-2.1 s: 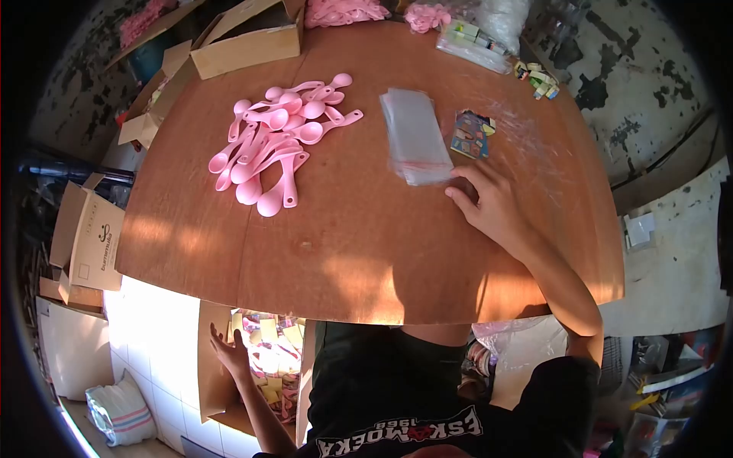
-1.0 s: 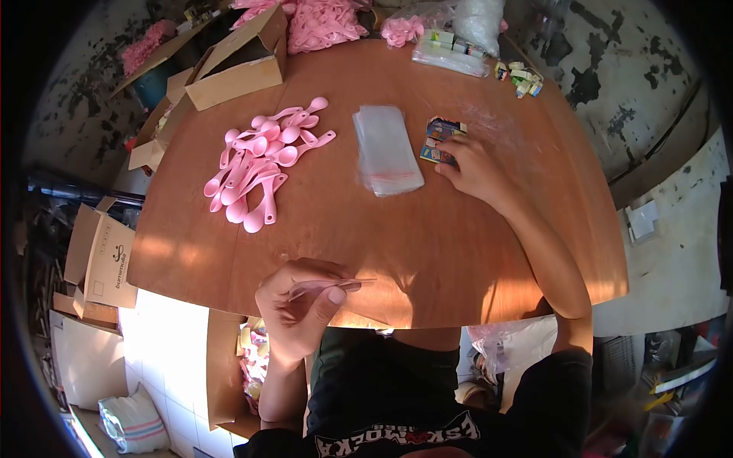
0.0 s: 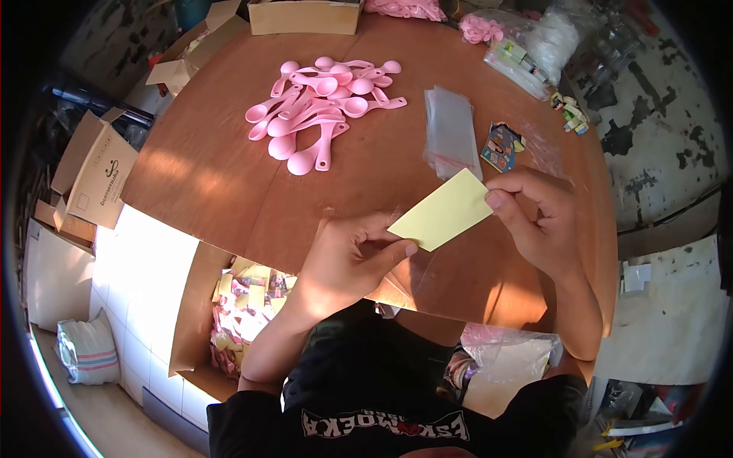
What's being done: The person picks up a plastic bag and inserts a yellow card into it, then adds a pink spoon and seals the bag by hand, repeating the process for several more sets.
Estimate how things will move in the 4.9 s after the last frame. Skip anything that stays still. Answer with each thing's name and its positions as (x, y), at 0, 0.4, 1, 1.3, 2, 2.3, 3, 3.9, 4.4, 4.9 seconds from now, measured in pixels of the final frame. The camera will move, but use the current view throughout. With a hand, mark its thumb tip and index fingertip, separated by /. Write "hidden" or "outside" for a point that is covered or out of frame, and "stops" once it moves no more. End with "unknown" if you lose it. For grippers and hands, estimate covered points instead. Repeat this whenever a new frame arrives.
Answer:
clear plastic bag: (418, 246) (412, 247) (418, 214) (464, 207) (454, 215) (450, 220) (449, 227) (440, 218) (434, 233) (457, 241)
yellow card with printed front: (444, 211) (442, 200) (448, 276) (465, 282) (521, 176) (513, 169) (486, 177) (474, 157) (460, 186) (459, 218)
left hand: (407, 246)/(411, 225) (404, 249)/(407, 232) (430, 215)/(416, 183) (450, 230)/(448, 186) (445, 229)/(449, 208) (439, 223)/(446, 209) (438, 224)/(448, 214) (427, 223)/(435, 204) (420, 221)/(429, 207) (453, 240)/(459, 221)
right hand: (492, 197)/(490, 193) (498, 186)/(497, 178) (487, 236)/(469, 242) (506, 241)/(486, 246) (568, 187)/(562, 174) (563, 180)/(557, 166) (540, 171)/(532, 163) (528, 152)/(518, 146) (512, 164)/(504, 165) (498, 204)/(497, 195)

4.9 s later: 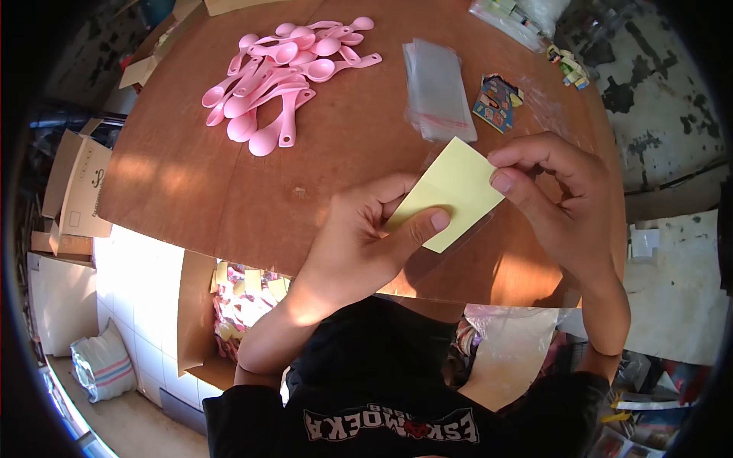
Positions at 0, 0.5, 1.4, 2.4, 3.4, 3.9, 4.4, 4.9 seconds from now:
clear plastic bag: (449, 223) (448, 215) (359, 192) (370, 198) (451, 249) (451, 268) (484, 286) (462, 272)
yellow card with printed front: (449, 195) (422, 240) (345, 231) (359, 242) (432, 291) (437, 299) (442, 307) (449, 317)
pink plastic spoon: hidden hidden (322, 31) (439, 31) (482, 233) (452, 288) (456, 288) (461, 288)
left hand: (443, 223)/(450, 196) (451, 242)/(462, 206) (359, 222)/(355, 186) (377, 229)/(368, 191) (429, 254)/(447, 234) (434, 279)/(449, 249) (454, 302)/(474, 262) (426, 279)/(443, 235)
right hand: (500, 174)/(498, 162) (480, 275)/(460, 237) (348, 30)/(336, 26) outside (515, 201)/(530, 182) (472, 270)/(479, 259) (514, 272)/(518, 261) (697, 178)/(691, 162)

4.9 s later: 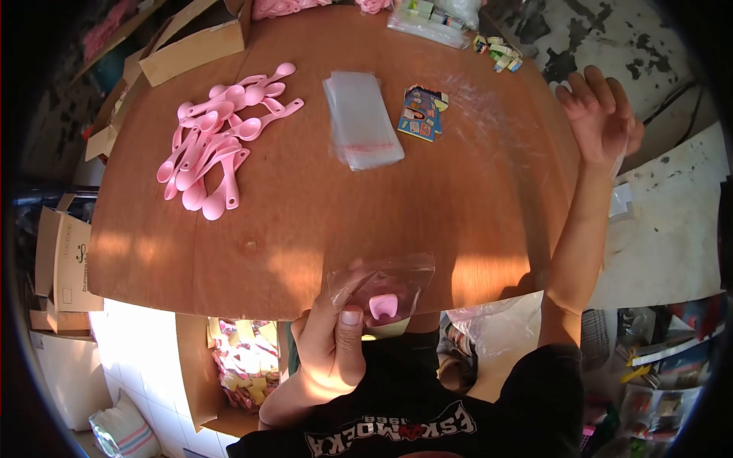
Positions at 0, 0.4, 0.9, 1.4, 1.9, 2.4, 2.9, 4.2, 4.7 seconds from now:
clear plastic bag: (381, 292) (355, 274) (385, 261) (381, 242) (361, 233) (354, 270) (360, 283) hidden hidden
yellow card with printed front: (378, 333) (355, 318) (340, 278) (368, 274) (359, 278) (353, 289) (356, 294) hidden hidden
pink plastic spoon: (384, 306) (357, 282) (379, 262) (366, 248) (340, 241) (341, 245) (344, 251) hidden hidden
clear plastic bag: hidden hidden hidden hidden hidden (340, 133) (340, 133) (349, 120) (360, 119)
left hand: (348, 304)/(358, 263) (325, 283)/(322, 233) (334, 321)/(251, 225) (379, 270)/(319, 182) (351, 248)/(344, 210) (321, 246)/(337, 219) (322, 254)/(345, 249) (314, 389)/(332, 373) (355, 178)/(357, 157)
right hand: (636, 123)/(623, 108) (463, 109)/(454, 107) (434, 243)/(425, 223) (410, 193)/(399, 184) (386, 238)/(372, 221) (387, 234)/(373, 217) (402, 240)/(381, 244) (364, 141)/(367, 139) (387, 114)/(387, 114)

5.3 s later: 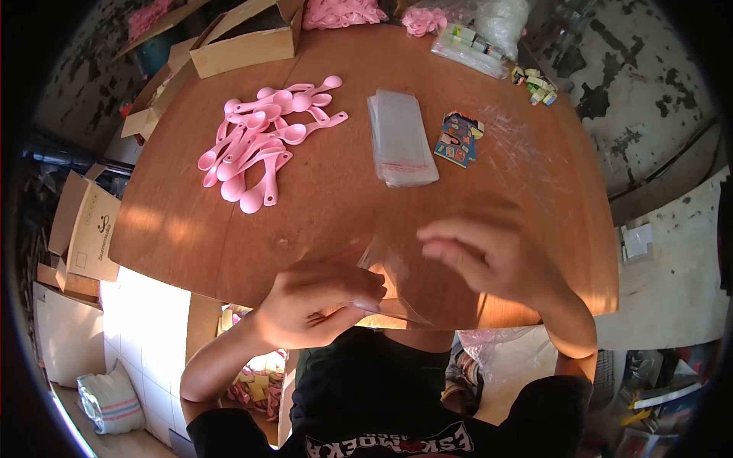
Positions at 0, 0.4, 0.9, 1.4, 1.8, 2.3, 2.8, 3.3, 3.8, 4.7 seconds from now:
clear plastic bag: (387, 284) (299, 275) (315, 264) (359, 241) (388, 259) (374, 261) (363, 270) (378, 272) (350, 259) (331, 278)
yellow card with printed front: (458, 139) (456, 138) (457, 138) (470, 138) (430, 184) (408, 207) (398, 219) (415, 209) (389, 228) (355, 279)
left hand: (369, 308)/(369, 303) (303, 274)/(305, 254) (316, 257)/(325, 232) (360, 245)/(366, 219) (389, 264)/(396, 240) (379, 262)/(391, 256) (376, 266)/(389, 260) (383, 272)/(392, 269) (376, 272)/(386, 260) (381, 258)/(385, 231)
right hand: (434, 253)/(431, 237) (452, 168)/(455, 156) (449, 166)/(454, 153) (501, 133)/(503, 123) (491, 161)/(486, 146) (458, 182)/(454, 171) (451, 185)/(445, 176) (477, 187)/(473, 174) (444, 192)/(440, 181) (393, 243)/(385, 247)

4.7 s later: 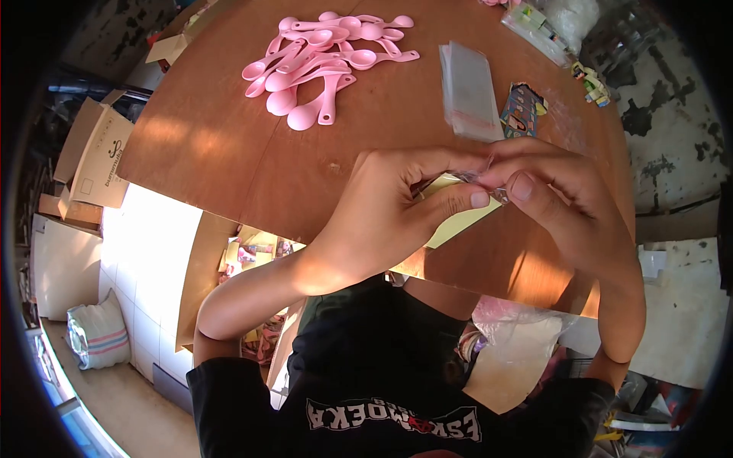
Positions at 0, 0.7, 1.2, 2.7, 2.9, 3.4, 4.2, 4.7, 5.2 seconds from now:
clear plastic bag: (464, 200) (455, 219) (371, 183) (401, 185) (410, 188) (476, 203) (494, 215) (496, 203) (567, 170)
yellow card with printed front: (458, 214) (437, 261) (353, 234) (383, 236) (393, 238) (453, 245) (462, 252) (475, 236) (551, 206)
pink plastic spoon: (381, 37) (381, 37) (381, 37) (431, 33) (512, 65) (552, 251) (553, 171) (522, 202) (559, 182)
left hand: (474, 200)/(478, 172) (494, 215)/(496, 148) (376, 207)/(369, 157) (412, 206)/(411, 159) (422, 205)/(421, 162) (486, 221)/(486, 176) (490, 251)/(493, 196) (492, 255)/(489, 177) (516, 195)/(508, 118)
right hand: (513, 181)/(486, 187) (473, 224)/(465, 218) (412, 61)/(405, 52) (453, 6)/(459, 16) (570, 57)/(561, 45) (569, 195)/(559, 177) (588, 149)/(595, 116) (548, 180)/(554, 141) (596, 153)/(595, 115)

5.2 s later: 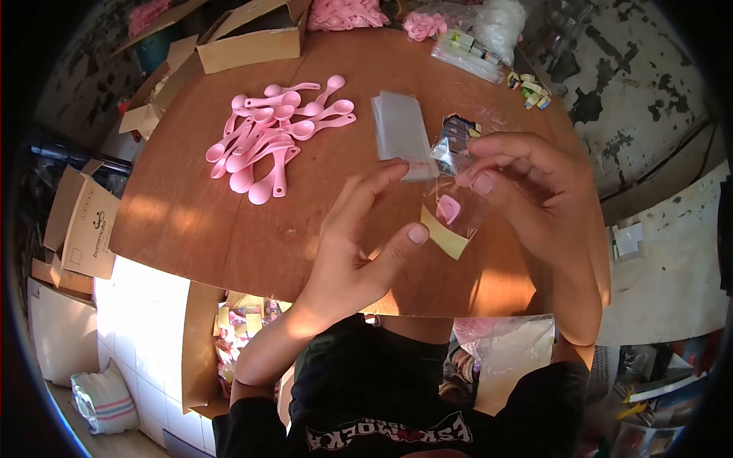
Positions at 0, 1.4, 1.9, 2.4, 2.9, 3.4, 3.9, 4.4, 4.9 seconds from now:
clear plastic bag: (452, 200) (405, 240) (409, 219) (392, 211) (412, 239) (428, 234) (425, 233) (413, 247) (412, 251)
yellow card with printed front: (443, 234) (397, 277) (404, 248) (374, 219) (406, 264) (424, 260) (422, 257) (412, 261) (409, 263)
pink plastic spoon: (448, 212) (406, 255) (413, 225) (400, 216) (415, 230) (434, 228) (431, 222) (418, 226) (415, 227)
left hand: (419, 231)/(403, 169) (372, 233)/(369, 189) (389, 200)/(397, 184) (403, 234)/(396, 171) (408, 224)/(413, 205) (417, 214)/(425, 201) (409, 211)/(415, 200) (390, 221)/(402, 205) (377, 229)/(401, 221)
right hand: (479, 176)/(471, 144) (625, 142)/(618, 139) (488, 181)/(481, 153) (415, 208)/(413, 196) (428, 209)/(419, 198) (451, 219)/(442, 207) (449, 214)/(442, 200) (447, 224)/(438, 215) (447, 228)/(436, 224)

